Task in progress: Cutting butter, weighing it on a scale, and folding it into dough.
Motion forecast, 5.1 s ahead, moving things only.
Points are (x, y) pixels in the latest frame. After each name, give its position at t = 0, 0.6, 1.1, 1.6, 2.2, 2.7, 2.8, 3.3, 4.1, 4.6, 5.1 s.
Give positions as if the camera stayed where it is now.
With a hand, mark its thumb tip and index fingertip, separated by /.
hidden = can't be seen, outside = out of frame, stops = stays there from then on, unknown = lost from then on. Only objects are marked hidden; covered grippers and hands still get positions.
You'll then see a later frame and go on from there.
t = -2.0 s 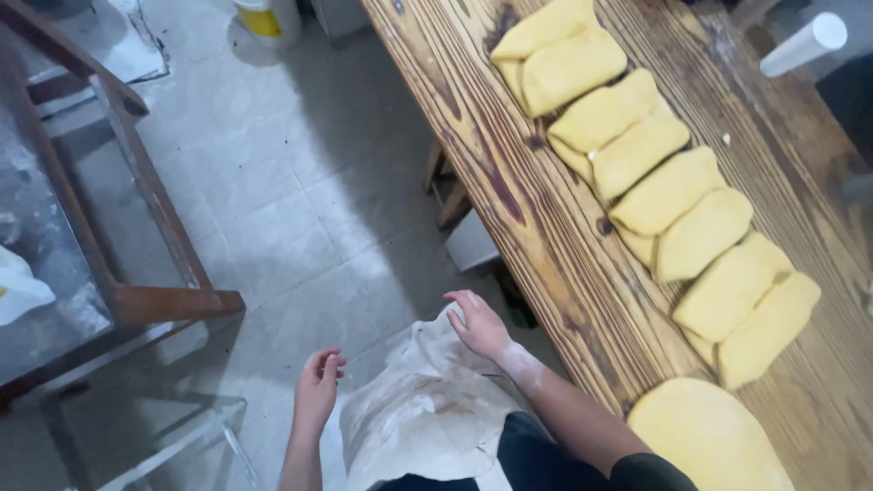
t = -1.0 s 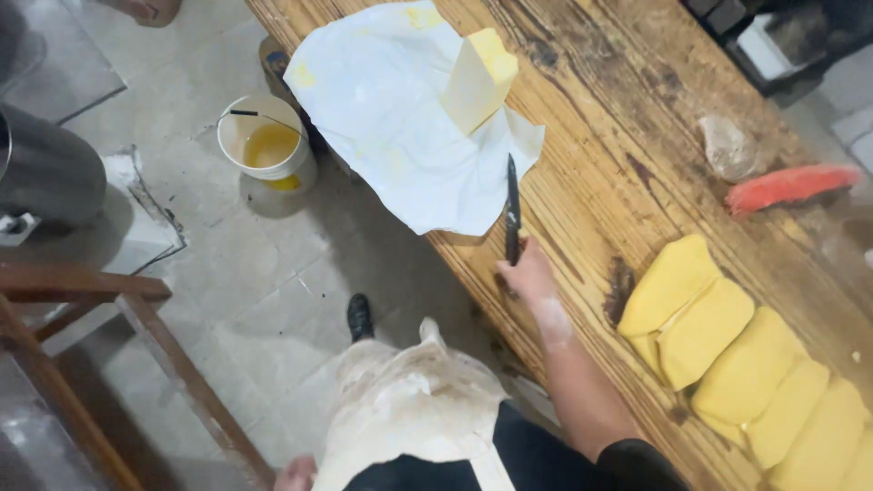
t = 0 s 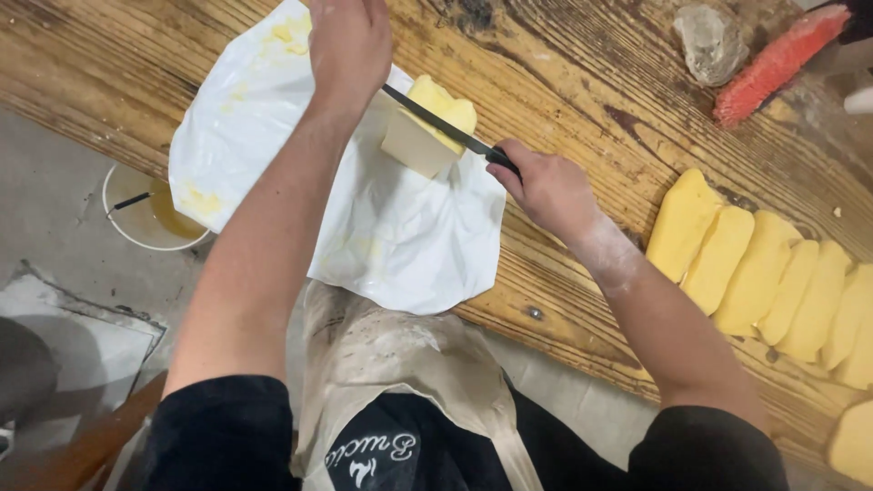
black-handled knife: (450, 131) (441, 137) (444, 179) (403, 164) (456, 129) (451, 139) (454, 151) (447, 179) (409, 170) (524, 224) (532, 235)
rectangular butter slice: hidden hidden (412, 159) (381, 192) (385, 192) (385, 192) (385, 192) (385, 192) (385, 192) (385, 192) (403, 194)
rectangular butter slice: hidden hidden hidden hidden hidden hidden (427, 142) (427, 142) (387, 179) (324, 211) (463, 239)
left hand: outside/(365, 12) (372, 35)/(375, 23) (369, 92)/(358, 56) (372, 163)/(383, 151) outside (392, 28)/(394, 2) (391, 45)/(394, 15) (382, 89)/(380, 49) (362, 193)/(389, 181) (290, 208)/(292, 185) (407, 199)/(391, 172)
right hand: (491, 168)/(505, 158) (474, 176)/(494, 168) (447, 192)/(458, 184) (446, 203)/(456, 193) (494, 168)/(512, 162) (483, 176)/(503, 169) (476, 180)/(494, 174) (455, 193)/(464, 179) (451, 200)/(462, 192) (542, 260)/(558, 238) (490, 258)/(491, 239)

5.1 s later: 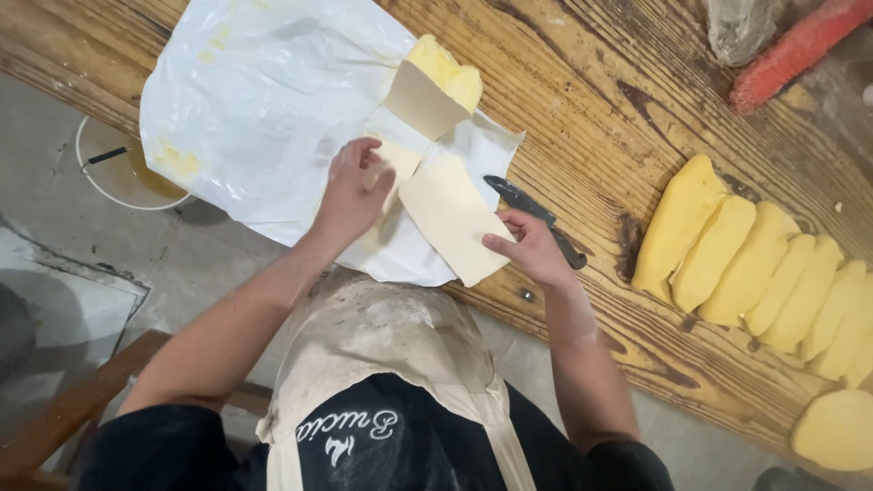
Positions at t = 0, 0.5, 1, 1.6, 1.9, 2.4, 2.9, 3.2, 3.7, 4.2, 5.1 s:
black-handled knife: (533, 213) (533, 213) (533, 213) (533, 213) (533, 213) (533, 213) (533, 213) (533, 213) (533, 213) (520, 209) (490, 269)
rectangular butter slice: (391, 169) (377, 170) (281, 157) outside outside outside outside outside outside hidden hidden
rectangular butter slice: (454, 218) (465, 228) (458, 233) (198, 489) outside outside outside outside outside hidden hidden
left hand: (396, 174)/(380, 144) (383, 215)/(364, 149) (269, 163)/(276, 148) outside outside outside outside outside (240, 466)/(241, 452) (240, 423)/(244, 414) (239, 388)/(243, 380)
right hand: (480, 240)/(483, 221) (486, 247)/(491, 233) (470, 271)/(471, 239) outside/(209, 482) outside outside outside (262, 380)/(260, 368) (382, 333)/(385, 321) (540, 240)/(563, 219) (349, 252)/(341, 240)

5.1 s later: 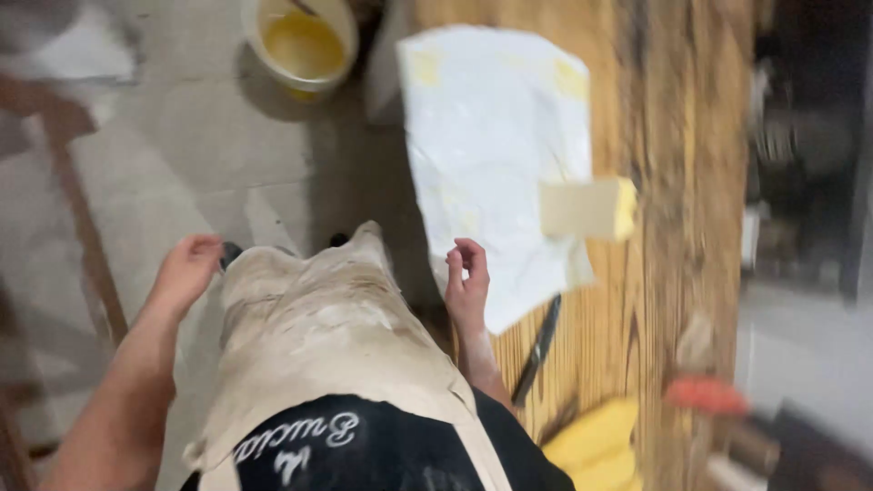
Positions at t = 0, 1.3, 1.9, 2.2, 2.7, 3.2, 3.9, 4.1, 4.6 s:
left hand: (216, 244)/(217, 242) outside outside outside outside outside outside outside outside
right hand: (458, 253)/(459, 242) outside outside outside outside outside outside outside outside

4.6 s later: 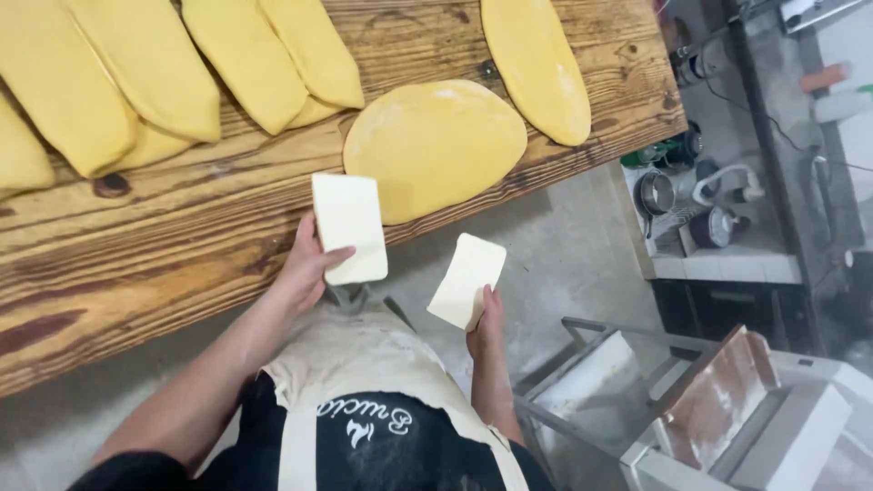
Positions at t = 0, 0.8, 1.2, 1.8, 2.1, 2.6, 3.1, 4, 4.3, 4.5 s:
rectangular butter slice: (349, 228) (426, 148) stops
rectangular butter slice: (467, 281) (474, 135) (474, 135) (474, 135) (474, 135) (474, 135) (474, 135) (474, 135) hidden hidden
yellow dough sheet: (436, 147) (436, 147) (417, 157) (432, 152) (432, 151) (419, 162) (436, 152) (419, 153) (406, 154) (401, 154)
left hand: (355, 253)/(327, 212) (438, 157)/(403, 135) (507, 200)/(494, 187) (538, 185)/(514, 162) (536, 176)/(505, 165) (519, 161)/(509, 161) (534, 184)/(528, 184) (518, 128)/(486, 124) (497, 122)/(460, 128) (484, 134)/(456, 131)
right hand: (488, 287)/(489, 284) (516, 131)/(531, 100) (512, 161)/(525, 136) (534, 149)/(544, 125) (523, 162)/(505, 142) (497, 114)/(484, 102) (503, 69)/(505, 76) (465, 100)/(452, 86) (429, 88)/(431, 70) (422, 80)/(414, 65)

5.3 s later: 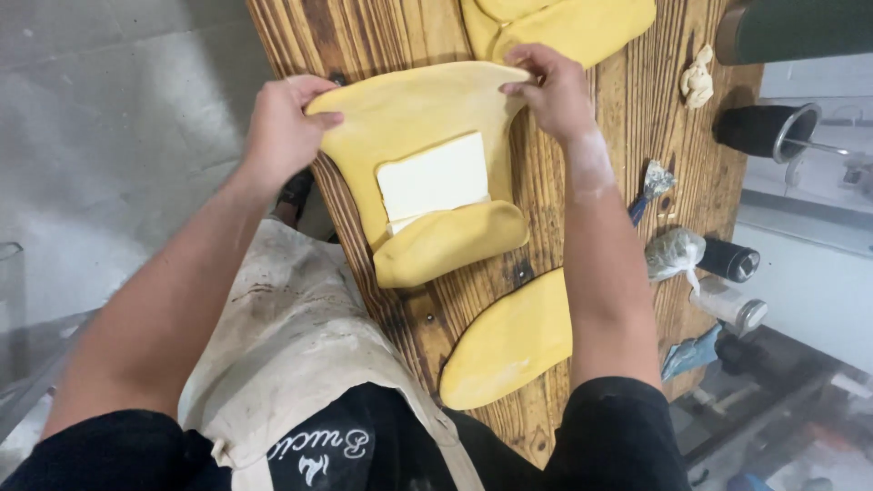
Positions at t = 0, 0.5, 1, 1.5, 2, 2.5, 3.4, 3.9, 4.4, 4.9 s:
yellow dough sheet: (430, 170) (432, 201) (421, 191) (431, 201) (422, 207) (475, 214) (592, 145) stops
left hand: (340, 122)/(345, 97) (421, 244)/(423, 201) (440, 257)/(456, 213) (426, 181)/(430, 131) (497, 222)/(484, 206) (503, 216)/(542, 161) (400, 107)/(413, 89) (424, 98)/(430, 60) (416, 95)/(433, 66) (413, 108)/(427, 79)
right hand: (513, 87)/(507, 67) (488, 220)/(496, 186) (494, 215)/(512, 181) (512, 240)/(543, 241) (507, 227)/(501, 240) (558, 252)/(574, 260) (498, 346)/(522, 350) (616, 152)/(631, 143) (634, 129)/(662, 123) (588, 123)/(622, 124)

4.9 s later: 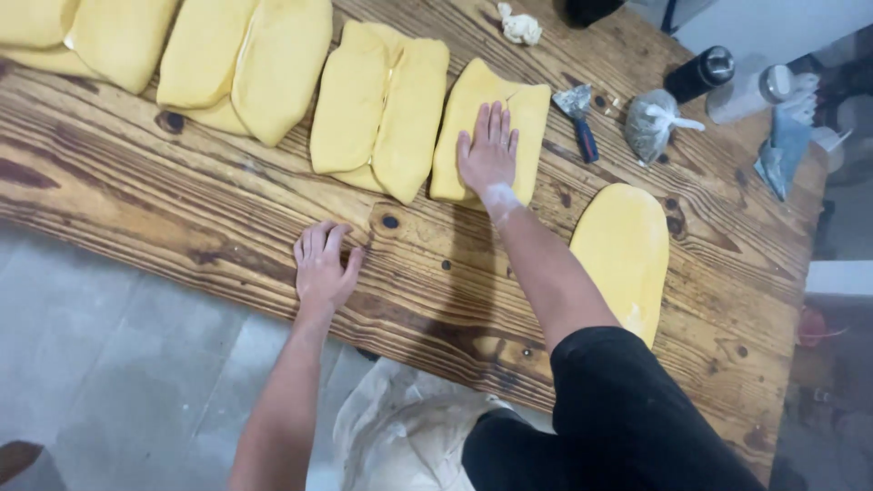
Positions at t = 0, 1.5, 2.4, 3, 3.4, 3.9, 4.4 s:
left hand: (358, 250)/(348, 228) outside outside outside outside outside outside
right hand: (463, 133)/(486, 106) outside outside outside outside outside outside

